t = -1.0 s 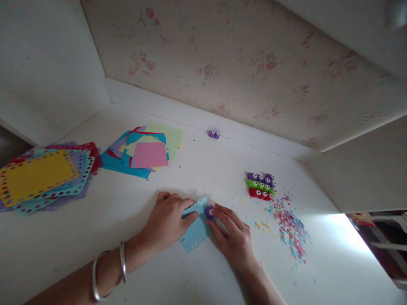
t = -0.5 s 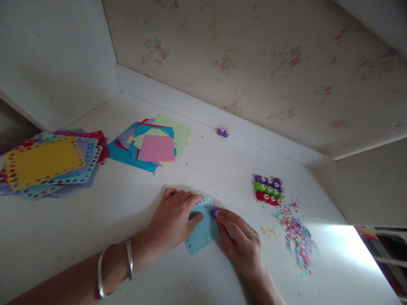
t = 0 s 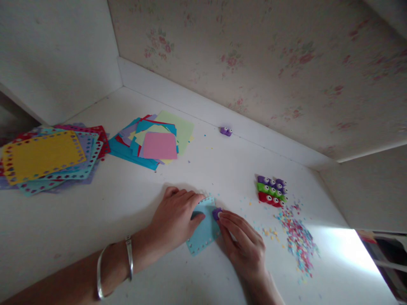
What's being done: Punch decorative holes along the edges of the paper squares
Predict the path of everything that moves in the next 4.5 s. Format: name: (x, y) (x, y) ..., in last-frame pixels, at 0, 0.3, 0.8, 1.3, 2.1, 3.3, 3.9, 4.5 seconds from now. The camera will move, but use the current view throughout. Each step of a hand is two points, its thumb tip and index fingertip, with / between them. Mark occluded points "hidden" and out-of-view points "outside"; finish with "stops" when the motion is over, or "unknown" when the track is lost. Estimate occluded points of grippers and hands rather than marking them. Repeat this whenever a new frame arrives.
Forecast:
purple craft punch: (217, 214) (217, 214) (217, 215) (234, 208) (286, 176) hidden hidden hidden
purple craft punch: (229, 132) (229, 132) (229, 132) (229, 132) (229, 132) (229, 132) (230, 133) (235, 179)
left hand: (201, 213)/(206, 202) (202, 212)/(206, 202) (202, 214)/(205, 201) (200, 215)/(206, 201) (199, 212)/(207, 200) (198, 212)/(206, 199) (203, 211)/(200, 210) (203, 210)/(201, 212)
right hand: (224, 226)/(218, 220) (223, 227)/(217, 219) (224, 218)/(217, 216) (240, 211)/(235, 203) (291, 176)/(287, 170) (230, 139)/(231, 131) (227, 133)/(229, 129) (239, 181)/(238, 174)

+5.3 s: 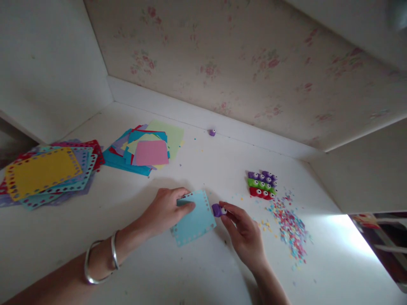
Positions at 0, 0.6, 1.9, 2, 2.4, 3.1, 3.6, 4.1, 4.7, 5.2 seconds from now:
purple craft punch: (218, 210) (217, 213) (203, 217) (203, 217) (200, 216) (198, 216) (198, 216) (199, 221) (227, 210) (278, 177)
left hand: (193, 203)/(189, 208) (192, 203)/(190, 208) (200, 218)/(200, 203) (202, 224)/(201, 206) (203, 227)/(202, 209) (202, 228)/(202, 211) (202, 228)/(203, 211) (201, 231)/(203, 212) (202, 233)/(204, 211) (199, 228)/(204, 210)
right hand: (224, 217)/(222, 206) (220, 219)/(221, 208) (217, 227)/(209, 219) (217, 227)/(210, 220) (217, 227)/(208, 221) (216, 227)/(207, 224) (215, 230)/(204, 225) (213, 224)/(204, 221) (235, 213)/(231, 205) (281, 177)/(281, 171)

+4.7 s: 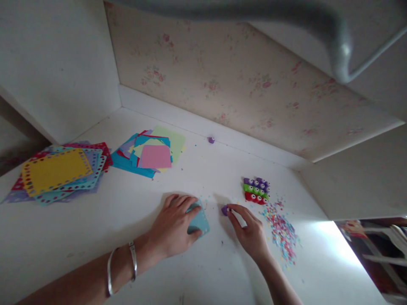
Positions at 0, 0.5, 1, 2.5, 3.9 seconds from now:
light blue paper square: (198, 219) (198, 220) (199, 220) (192, 213) (188, 219)
purple craft punch: (226, 210) (267, 182) (256, 175) hidden hidden
purple craft punch: (211, 140) (211, 140) (211, 140) (211, 144) (211, 211)
left hand: (202, 232)/(204, 212) (199, 228)/(204, 211) (198, 228)/(204, 209) (187, 203)/(190, 205) (193, 202)/(187, 208)
right hand: (231, 215)/(228, 207) (272, 183)/(273, 178) (261, 178)/(254, 173) (207, 144)/(207, 141) (211, 218)/(211, 209)

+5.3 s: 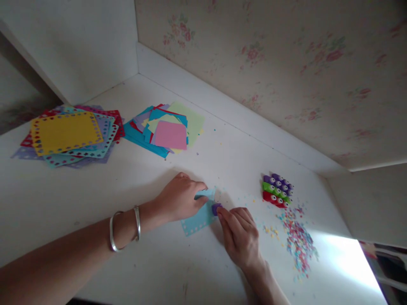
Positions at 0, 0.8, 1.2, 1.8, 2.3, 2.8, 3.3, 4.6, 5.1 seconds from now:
light blue paper square: (198, 213) (198, 206) (202, 188) (202, 182) (205, 176) (204, 171) (208, 175) (197, 185) (143, 160)
purple craft punch: (217, 209) (254, 224) (290, 207) (282, 170) hidden hidden hidden hidden hidden
left hand: (207, 198)/(204, 198) (211, 194)/(201, 200) (202, 176)/(205, 178) (210, 182)/(209, 176) (204, 172)/(208, 174) (205, 172)/(205, 174) (210, 174)/(200, 182) (198, 185)/(189, 190) unknown
right hand: (223, 217)/(216, 211) (260, 230)/(256, 220) (297, 213)/(293, 204) (284, 173)/(277, 167) (270, 178)/(265, 172) (240, 188)/(234, 183) (240, 188)/(234, 183) (239, 190)/(231, 184) (235, 189)/(227, 183)

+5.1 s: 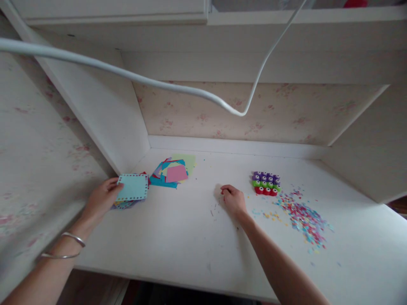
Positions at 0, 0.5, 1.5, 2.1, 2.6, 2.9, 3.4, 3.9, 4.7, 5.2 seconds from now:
light blue paper square: (164, 194) (128, 188) stops
cluster of purple, green and red punches: (266, 183) (266, 183) (266, 183) (266, 183) (266, 183) (266, 183) (266, 183) (256, 178) (223, 158) (223, 158)
right hand: (225, 191)/(220, 190) (224, 191)/(219, 190) (222, 193)/(221, 202) (222, 194)/(222, 202) (222, 192)/(225, 202) (241, 180)/(237, 184) (282, 169)/(280, 170) (268, 165)/(264, 166) (232, 147)/(230, 150) (234, 191)/(249, 203)

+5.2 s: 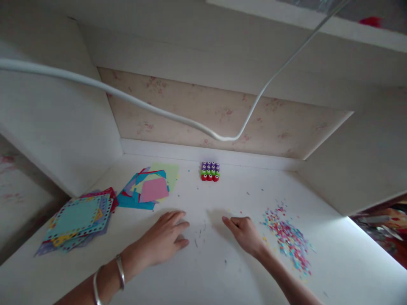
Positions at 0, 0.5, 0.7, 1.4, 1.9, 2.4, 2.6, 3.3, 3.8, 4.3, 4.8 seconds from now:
left hand: (188, 236)/(191, 228) (196, 225)/(182, 239) (197, 230)/(184, 244) (194, 230)/(186, 246) (194, 233)/(190, 248) (193, 234)/(192, 246) (193, 235)/(192, 246) (193, 236)/(192, 246) (191, 233)/(190, 242) (159, 208)/(162, 196) (164, 209)/(163, 208)
right hand: (223, 217)/(239, 230) (201, 221)/(213, 239) (202, 221)/(213, 239) (196, 230)/(204, 249) (197, 228)/(200, 248) (195, 230)/(200, 250) (194, 231)/(200, 251) stops

